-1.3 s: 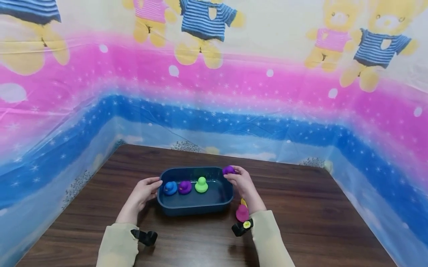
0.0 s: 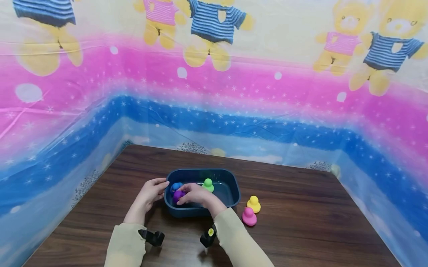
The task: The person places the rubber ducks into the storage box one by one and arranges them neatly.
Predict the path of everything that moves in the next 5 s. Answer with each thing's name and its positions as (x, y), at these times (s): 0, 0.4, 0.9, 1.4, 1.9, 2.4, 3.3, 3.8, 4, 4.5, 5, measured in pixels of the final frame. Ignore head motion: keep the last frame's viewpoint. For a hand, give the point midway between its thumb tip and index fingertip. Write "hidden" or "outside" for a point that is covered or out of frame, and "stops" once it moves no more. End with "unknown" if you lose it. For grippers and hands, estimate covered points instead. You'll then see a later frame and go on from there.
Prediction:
pink rubber duck: (249, 217) (249, 217) (249, 217) (249, 217) (249, 217) (249, 217) (249, 217) (249, 216) (249, 216) (250, 214) (254, 208)
right hand: (175, 194) (174, 198) (175, 199) (180, 197) (199, 181) (231, 177) (244, 200) (243, 208) (244, 210) (245, 207) (248, 202)

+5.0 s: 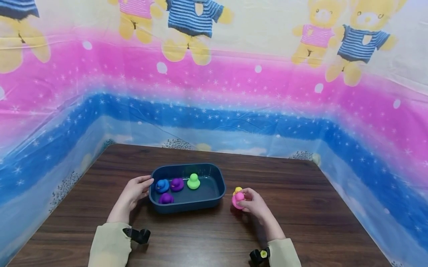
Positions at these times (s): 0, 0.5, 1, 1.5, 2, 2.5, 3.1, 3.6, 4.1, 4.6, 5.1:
pink rubber duck: (238, 200) (238, 197) (234, 184) (211, 174) (188, 183) (181, 192) (179, 195) stops
right hand: (233, 195) (233, 191) (228, 179) (206, 170) (185, 179) (177, 188) (176, 193) (177, 192) (185, 182) (207, 168) (230, 170)

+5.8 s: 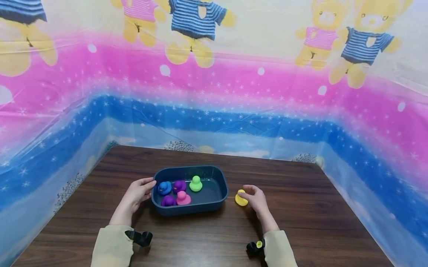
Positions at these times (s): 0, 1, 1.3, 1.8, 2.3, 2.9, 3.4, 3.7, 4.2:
yellow rubber duck: (241, 197) (243, 194) (247, 193) (248, 193) (242, 182) (217, 174) (203, 187) (200, 193) hidden
right hand: (236, 187) (238, 189) (240, 188) (241, 188) (236, 176) (212, 170) (198, 182) (194, 188) unknown

